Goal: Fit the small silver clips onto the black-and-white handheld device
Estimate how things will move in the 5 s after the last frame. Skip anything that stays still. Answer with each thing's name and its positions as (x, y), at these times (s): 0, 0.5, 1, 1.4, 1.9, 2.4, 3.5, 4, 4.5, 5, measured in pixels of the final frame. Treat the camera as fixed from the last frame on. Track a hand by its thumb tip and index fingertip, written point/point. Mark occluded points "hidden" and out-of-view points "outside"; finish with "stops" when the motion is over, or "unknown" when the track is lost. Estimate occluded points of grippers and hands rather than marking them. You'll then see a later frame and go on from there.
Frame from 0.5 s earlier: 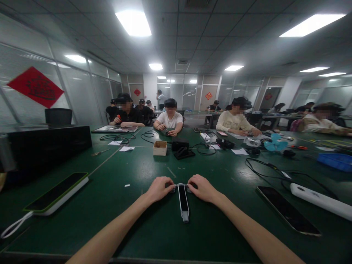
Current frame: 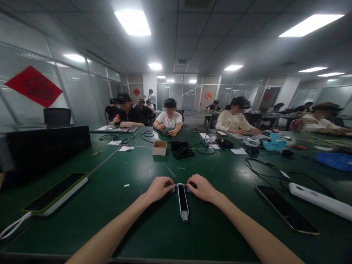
black-and-white handheld device: (183, 202) (183, 201) (183, 201) (183, 202) (183, 202) (183, 202) (183, 201) (183, 202) (192, 187) (240, 170)
left hand: (174, 187)/(174, 187) (174, 185)/(173, 187) (174, 186)/(174, 187) (173, 185)/(173, 186) (174, 186)/(173, 186) (175, 185)/(173, 186) (176, 186)/(174, 186) (175, 184)/(173, 184) (172, 180)/(172, 182) (173, 182)/(172, 185)
right hand: (188, 185)/(188, 187) (187, 185)/(188, 187) (188, 185)/(188, 187) (188, 185)/(188, 187) (188, 185)/(188, 187) (188, 185)/(188, 187) (188, 185)/(188, 187) (186, 185)/(186, 183) (190, 188)/(192, 180) (234, 167)/(239, 164)

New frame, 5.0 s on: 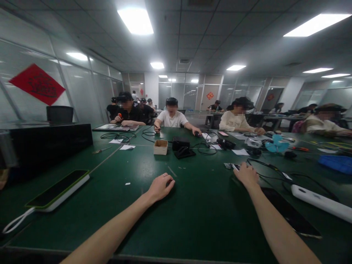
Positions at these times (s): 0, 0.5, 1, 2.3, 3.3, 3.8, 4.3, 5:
right hand: (235, 167)/(240, 165) (229, 164)/(228, 164) (228, 164)/(227, 164) (231, 162)/(229, 159) (241, 165)/(240, 166) (241, 166)/(241, 168) (243, 167)/(244, 170) (237, 170)/(243, 175)

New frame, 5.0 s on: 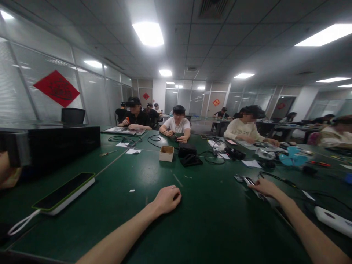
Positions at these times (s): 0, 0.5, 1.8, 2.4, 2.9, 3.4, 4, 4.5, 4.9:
black-and-white handheld device: (256, 188) (259, 187) (253, 185) hidden hidden (263, 186) (268, 187) (267, 189) (241, 193)
bunch of small silver clips: hidden hidden (249, 190) hidden hidden (257, 192) (260, 193) (259, 191) (257, 189)

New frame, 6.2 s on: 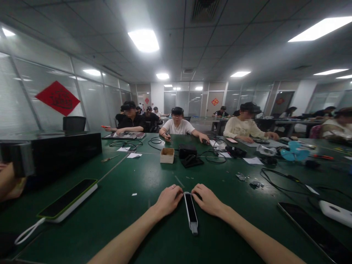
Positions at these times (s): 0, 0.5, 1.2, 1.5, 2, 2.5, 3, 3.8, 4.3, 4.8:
right hand: (193, 193)/(191, 193) (194, 194)/(191, 195) (196, 195)/(194, 196) (195, 195)/(194, 196) (195, 195)/(194, 195) (194, 194)/(193, 195) (197, 188)/(197, 187) (239, 176)/(254, 175) (240, 172)/(251, 172) (235, 171)/(244, 169)

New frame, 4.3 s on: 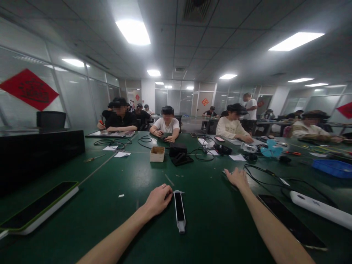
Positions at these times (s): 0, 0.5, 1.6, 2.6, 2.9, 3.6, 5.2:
right hand: (226, 169)/(236, 169) (222, 168)/(230, 166) (209, 174)/(208, 170) (218, 174)/(217, 170) (218, 175)/(217, 175) (212, 186)/(214, 191) (185, 193)/(182, 192)

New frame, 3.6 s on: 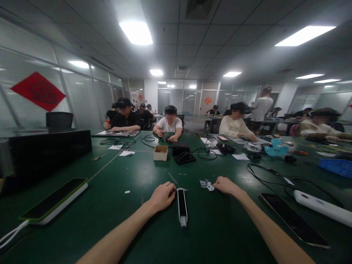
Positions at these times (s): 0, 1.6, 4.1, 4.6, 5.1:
right hand: (214, 184)/(217, 190) (188, 191)/(185, 190) unknown

